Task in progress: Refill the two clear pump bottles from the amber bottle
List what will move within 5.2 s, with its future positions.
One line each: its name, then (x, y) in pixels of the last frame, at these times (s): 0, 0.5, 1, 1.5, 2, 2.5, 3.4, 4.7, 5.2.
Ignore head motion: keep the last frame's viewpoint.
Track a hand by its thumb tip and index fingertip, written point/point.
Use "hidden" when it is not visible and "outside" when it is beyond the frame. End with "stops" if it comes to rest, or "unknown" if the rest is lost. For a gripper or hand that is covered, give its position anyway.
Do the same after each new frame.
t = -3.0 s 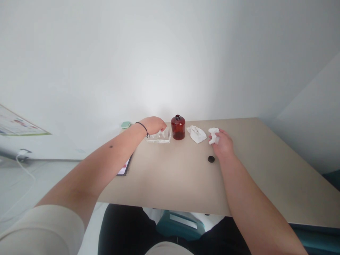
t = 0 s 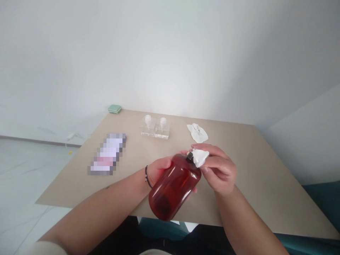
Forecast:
amber bottle: (175, 187) (173, 180) (172, 173) (171, 155) (172, 155) (173, 163) (174, 169) (177, 169) (177, 169)
crumpled white tissue: (199, 157) (191, 151) (215, 134) (218, 140) stops
black bottle cap: (212, 163) (212, 163) (212, 163) (212, 163) (203, 152) (187, 139) (189, 146) stops
left hand: (172, 162)/(197, 160) (169, 173)/(186, 148) (174, 167)/(186, 142) (173, 152)/(172, 129) (177, 153)/(173, 129) (181, 152)/(177, 134) (181, 160)/(183, 137) (183, 162)/(181, 138) (184, 161)/(182, 138)
right hand: (202, 165)/(197, 166) (195, 157)/(190, 158) (214, 135)/(212, 132) (217, 138)/(215, 139) (201, 148)/(199, 149) (191, 138)/(188, 132) (198, 141)/(183, 139) (194, 140)/(184, 141) (193, 140)/(182, 141)

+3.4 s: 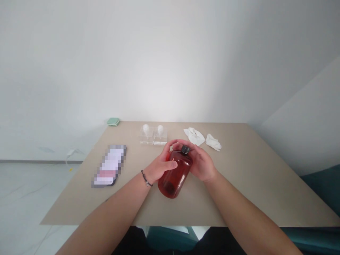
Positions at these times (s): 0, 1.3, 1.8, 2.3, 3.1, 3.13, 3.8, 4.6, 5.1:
amber bottle: (175, 174) (177, 173) (177, 173) (178, 173) (176, 169) (176, 169) (170, 159) (174, 162) (174, 161)
crumpled white tissue: (213, 142) (213, 142) (213, 142) (213, 142) (211, 139) (210, 138) (176, 147) (186, 144) (187, 147)
black bottle cap: (185, 149) (184, 149) (185, 149) (185, 149) (181, 146) (181, 146) (172, 138) (179, 142) (177, 139)
left hand: (179, 163)/(180, 142) (182, 165)/(178, 142) (182, 164)/(179, 142) (182, 164)/(178, 142) (178, 158)/(173, 139) (178, 158)/(173, 139) (177, 152)/(167, 135) (182, 162)/(173, 144) (174, 148)/(176, 141)
right hand: (193, 144)/(180, 144) (190, 144)/(181, 145) (189, 143)/(179, 145) (188, 144)/(180, 148) (208, 138)/(208, 132) (209, 140)/(210, 134) (177, 154)/(171, 142) (190, 147)/(181, 140) (190, 144)/(181, 139)

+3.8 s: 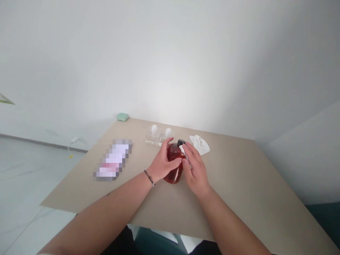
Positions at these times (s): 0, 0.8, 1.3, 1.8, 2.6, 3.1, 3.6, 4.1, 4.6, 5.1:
amber bottle: (174, 164) (179, 168) (179, 166) (181, 171) (183, 178) (175, 156) (178, 165) (182, 175) (184, 156) (182, 164)
crumpled white tissue: (184, 152) (194, 151) (193, 154) (193, 153) hidden hidden (183, 165) (191, 152) (196, 180) (195, 173)
black bottle cap: (181, 143) (188, 148) (187, 145) (184, 145) (182, 150) (159, 135) (169, 143) (179, 151) (158, 145) (174, 162)
left hand: (183, 158)/(175, 139) (188, 169)/(180, 149) (182, 154)/(184, 146) (181, 156)/(181, 147) (185, 177)/(185, 150) (166, 147)/(166, 135) unknown
right hand: (183, 160)/(179, 147) (198, 155)/(188, 147) (198, 152)/(188, 145) (197, 147)/(184, 146) (178, 152)/(170, 159) (182, 154)/(171, 154) (185, 172)/(178, 153) (190, 154)/(184, 142) (198, 150)/(179, 147) (196, 154)/(188, 153)

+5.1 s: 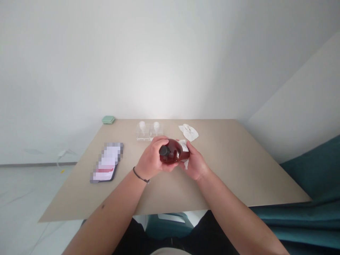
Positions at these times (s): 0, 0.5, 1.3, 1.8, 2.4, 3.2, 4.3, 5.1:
amber bottle: (172, 152) (173, 152) (175, 129) (171, 128) stops
crumpled white tissue: (185, 157) (204, 161) (184, 132) (179, 131) (192, 129) (207, 137) (208, 140) (208, 140)
black bottle cap: (164, 151) (169, 146) (176, 115) (172, 116) stops
left hand: (177, 163)/(168, 142) (179, 159)/(172, 141) (164, 143)/(162, 138) (163, 143)/(162, 138) (155, 142)/(155, 141) (157, 143)/(158, 142) (114, 181)/(101, 167) (117, 182)/(111, 169)
right hand: (185, 141)/(177, 141) (200, 147)/(201, 145) (173, 134)/(181, 123) (168, 133)/(177, 122) (189, 125)/(188, 128) (207, 133)/(205, 130) (186, 151)/(185, 153) (186, 152)/(186, 153)

